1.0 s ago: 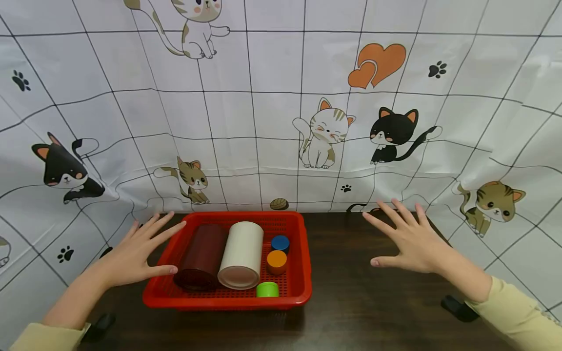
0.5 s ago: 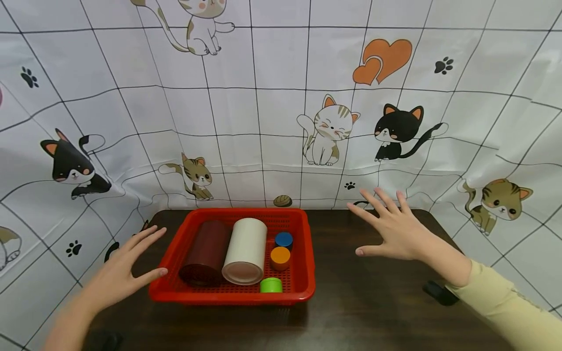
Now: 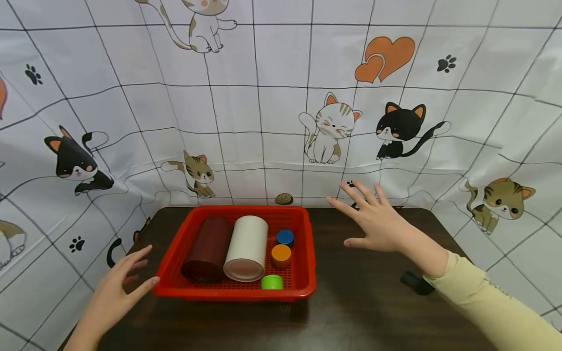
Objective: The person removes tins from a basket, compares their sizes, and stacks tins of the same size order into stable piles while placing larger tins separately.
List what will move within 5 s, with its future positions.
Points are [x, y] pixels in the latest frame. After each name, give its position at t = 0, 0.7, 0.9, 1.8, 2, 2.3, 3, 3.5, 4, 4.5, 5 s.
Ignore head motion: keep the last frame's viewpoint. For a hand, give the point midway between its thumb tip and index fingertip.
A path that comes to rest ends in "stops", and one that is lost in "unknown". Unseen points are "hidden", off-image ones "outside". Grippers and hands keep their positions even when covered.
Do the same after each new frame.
left hand: [156, 260] [159, 272] stops
right hand: [331, 220] [288, 214] [281, 216] [243, 241] [244, 243] [237, 246] [237, 262] [239, 264] [246, 245] [254, 225] [265, 228]

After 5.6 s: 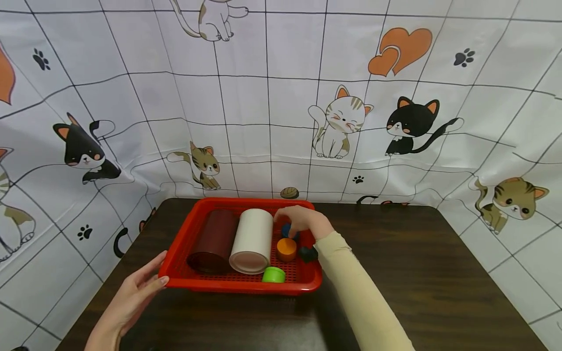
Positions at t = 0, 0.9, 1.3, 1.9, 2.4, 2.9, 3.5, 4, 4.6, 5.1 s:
small blue tin: [287, 231] [284, 232] [284, 229] [287, 221] [296, 215] [316, 208] [347, 221] [346, 231] [345, 247] [345, 255]
right hand: [279, 229] [281, 233] [279, 231] [281, 221] [286, 215] [306, 206] [338, 218] [338, 227] [337, 244] [338, 252]

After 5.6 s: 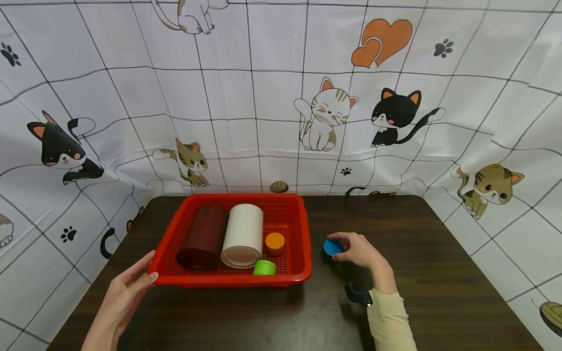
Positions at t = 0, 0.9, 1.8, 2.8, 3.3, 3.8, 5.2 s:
right hand: [327, 246] [326, 241] [308, 210] [264, 213] [261, 222] [262, 231] [268, 243]

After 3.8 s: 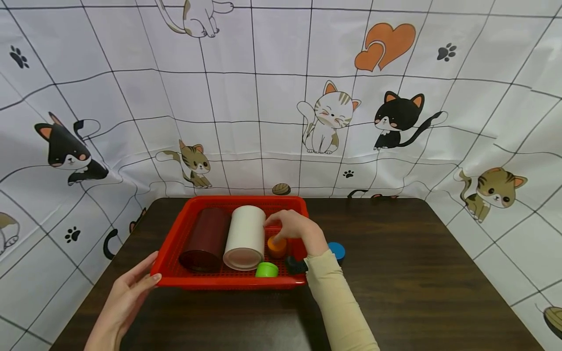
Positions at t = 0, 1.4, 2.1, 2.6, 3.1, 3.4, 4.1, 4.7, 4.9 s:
small orange tin: [277, 247] [276, 246] [274, 241] [277, 231] [286, 220] [294, 216] [316, 221] [330, 231] [333, 233]
right hand: [265, 233] [271, 245] [270, 239] [272, 230] [280, 218] [288, 213] [310, 221] [324, 229] [327, 232]

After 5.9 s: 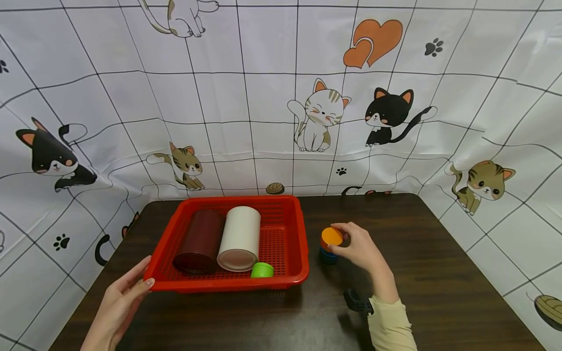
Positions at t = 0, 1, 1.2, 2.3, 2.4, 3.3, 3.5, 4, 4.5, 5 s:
right hand: [326, 236] [326, 239] [326, 239] [328, 238] [327, 238] [326, 228] [323, 222] [308, 207] [287, 197] [265, 201]

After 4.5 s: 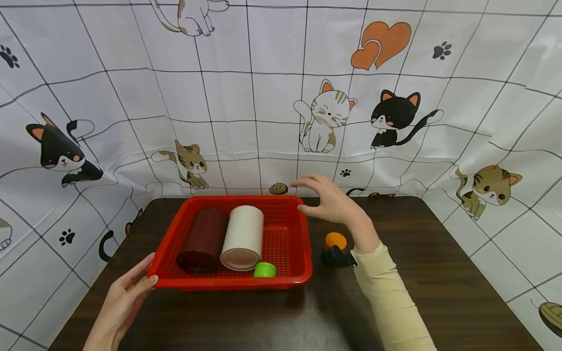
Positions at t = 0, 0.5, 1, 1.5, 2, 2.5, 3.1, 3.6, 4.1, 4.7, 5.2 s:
small green tin: [265, 270] [265, 270] [265, 270] [265, 270] [265, 270] [261, 270] [269, 270] [271, 266] [269, 253] [269, 238] [273, 226]
right hand: [292, 197] [270, 201] [258, 220] [256, 247] [259, 264] [257, 273] [265, 274] [269, 268] [265, 255] [263, 239] [266, 225]

